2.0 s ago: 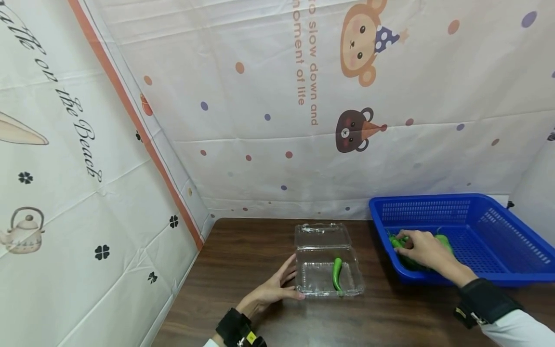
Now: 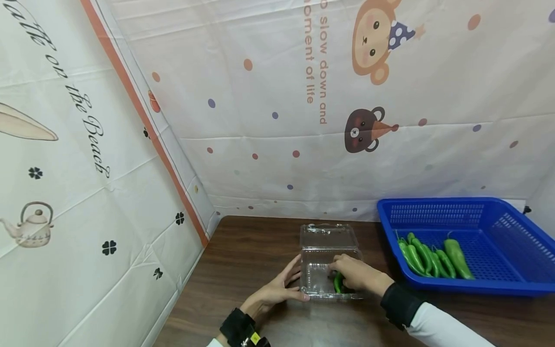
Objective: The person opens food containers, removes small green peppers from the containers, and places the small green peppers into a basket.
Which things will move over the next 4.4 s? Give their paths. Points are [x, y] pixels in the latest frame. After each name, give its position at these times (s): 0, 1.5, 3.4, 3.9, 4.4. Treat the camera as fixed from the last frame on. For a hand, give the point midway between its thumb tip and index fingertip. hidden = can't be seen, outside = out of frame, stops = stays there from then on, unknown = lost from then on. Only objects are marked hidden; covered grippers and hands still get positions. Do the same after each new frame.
small green pepper: [337, 281] [353, 195] hidden hidden hidden
right hand: [340, 282] [353, 201] unknown

